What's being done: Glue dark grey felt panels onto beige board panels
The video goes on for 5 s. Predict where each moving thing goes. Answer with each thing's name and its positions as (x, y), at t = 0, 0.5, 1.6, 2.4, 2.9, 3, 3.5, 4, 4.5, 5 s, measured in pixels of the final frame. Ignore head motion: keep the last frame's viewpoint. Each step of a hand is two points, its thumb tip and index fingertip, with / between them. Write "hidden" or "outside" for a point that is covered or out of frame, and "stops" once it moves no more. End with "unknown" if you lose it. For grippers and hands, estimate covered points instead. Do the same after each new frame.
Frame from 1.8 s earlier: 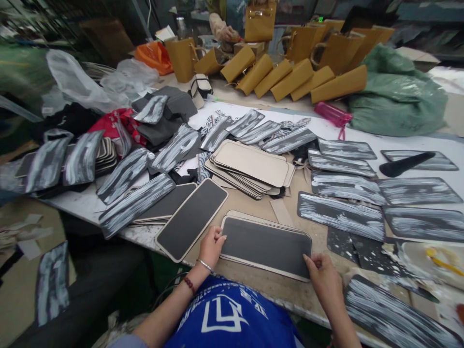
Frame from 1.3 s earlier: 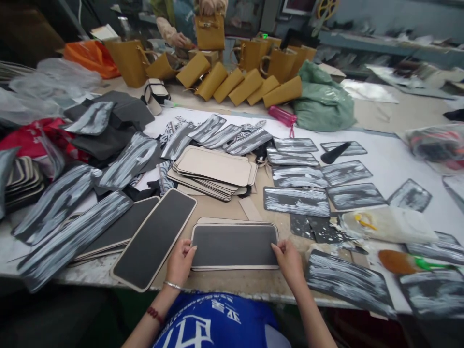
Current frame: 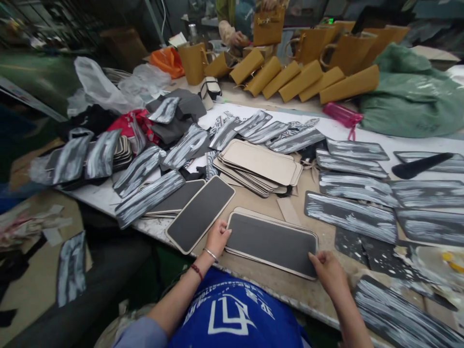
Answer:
left hand: (230, 230)/(227, 227) (230, 231)/(227, 228) (234, 231)/(227, 228) (234, 231)/(226, 228) (235, 230)/(229, 228) (235, 230)/(229, 228) (236, 230)/(230, 228) (232, 228)/(228, 228) (290, 272)/(291, 252) (297, 261)/(293, 239)

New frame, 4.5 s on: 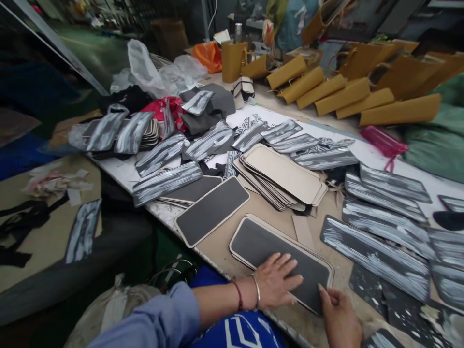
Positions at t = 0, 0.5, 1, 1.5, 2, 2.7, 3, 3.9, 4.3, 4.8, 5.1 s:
left hand: (297, 299)/(301, 277) (306, 290)/(304, 263) (266, 245)/(264, 224) (271, 258)/(266, 228) (269, 253)/(265, 228) (269, 255)/(269, 232) (268, 255)/(269, 231) (271, 255)/(272, 233) (294, 288)/(294, 258) (248, 237)/(244, 220) (238, 230)/(242, 223)

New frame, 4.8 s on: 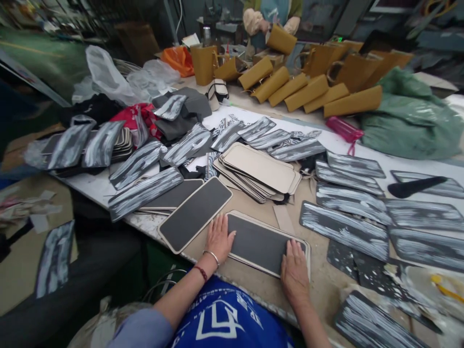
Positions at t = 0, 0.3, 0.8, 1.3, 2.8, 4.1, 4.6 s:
dark grey felt panel: (261, 246) (263, 247) (262, 253) (264, 255) (254, 258) (296, 276) (290, 251)
beige board panel: (261, 246) (263, 247) (262, 253) (265, 256) (254, 258) (296, 276) (289, 250)
left hand: (233, 233)/(228, 217) (223, 228)/(226, 220) (225, 228)/(224, 224) (224, 235)/(224, 226) (225, 236)/(226, 231) (225, 224)/(229, 218) (249, 282)/(264, 273)
right hand: (284, 258)/(289, 242) (301, 268)/(306, 261) (302, 268)/(304, 260) (302, 267)/(304, 258) (303, 267)/(305, 256) (342, 290)/(334, 280) (324, 258)/(324, 254)

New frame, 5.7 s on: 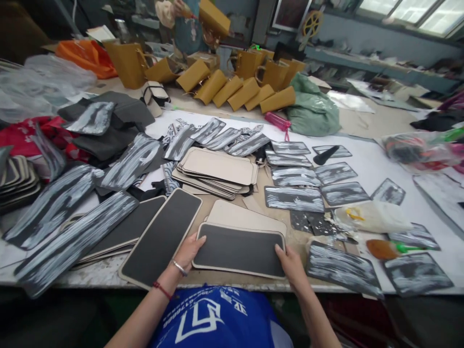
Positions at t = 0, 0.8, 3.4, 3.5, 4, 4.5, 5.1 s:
dark grey felt panel: (240, 250) (244, 251) (173, 236) stops
beige board panel: (240, 250) (244, 251) (173, 236) stops
dark grey felt panel: (78, 241) (78, 241) (129, 219) (168, 227) (249, 230) stops
left hand: (211, 236)/(212, 231) (209, 239)/(209, 237) (19, 238)/(20, 223) (86, 223)/(86, 215) (218, 203)/(216, 207) (218, 205)/(217, 210) (212, 207)/(215, 206)
right hand: (277, 245)/(274, 245) (274, 241)/(274, 250) (202, 232)/(202, 236) (226, 238)/(227, 244) (287, 227)/(289, 238) (284, 227)/(286, 236) (283, 227)/(286, 236)

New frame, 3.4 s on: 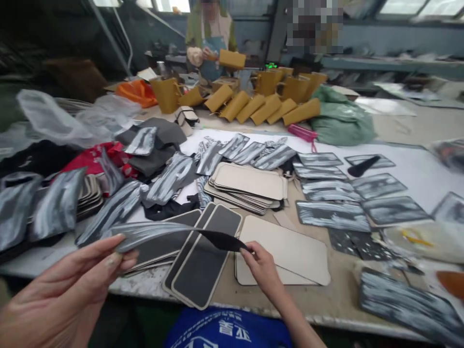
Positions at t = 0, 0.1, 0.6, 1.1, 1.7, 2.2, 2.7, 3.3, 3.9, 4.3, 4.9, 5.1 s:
dark grey felt panel: (185, 235) (216, 244) (286, 250) (284, 248) (284, 248) (284, 249) (278, 255) (274, 257) stops
beige board panel: (283, 248) (283, 248) (283, 248) (283, 248) (283, 248) (283, 248) (278, 254) stops
left hand: (121, 252)/(116, 237) (159, 239)/(155, 230) (251, 218)/(249, 223) (250, 221)/(249, 226) (243, 222)/(246, 221) (248, 225)/(248, 229) (245, 236)/(241, 242) (242, 239)/(239, 245) (241, 238)/(239, 244) (244, 242)/(240, 245) stops
right hand: (244, 250)/(243, 255) (269, 259)/(269, 265) (330, 249)/(332, 262) (325, 248)/(328, 258) (323, 248)/(327, 259) (322, 248)/(326, 259) (317, 249)/(320, 258) (315, 252)/(316, 257) (314, 251)/(316, 256) (313, 251)/(316, 257) (286, 250)/(292, 241) (247, 259)/(253, 237)

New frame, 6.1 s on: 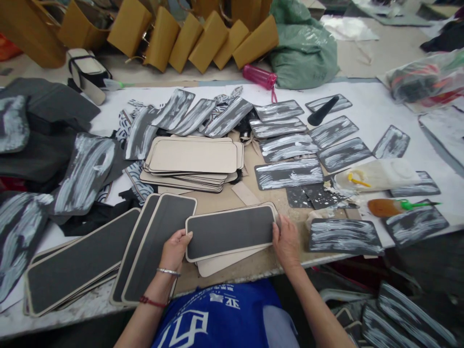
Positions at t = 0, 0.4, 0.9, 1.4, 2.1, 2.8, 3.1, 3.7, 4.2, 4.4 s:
right hand: (274, 225)/(276, 215) (272, 231)/(275, 227) (273, 228)/(276, 238) (273, 230)/(275, 235) (272, 232)/(273, 237) (273, 232)/(275, 237) (272, 230)/(274, 237) (271, 230)/(274, 237) (271, 236)/(269, 234) (271, 235)/(271, 233)

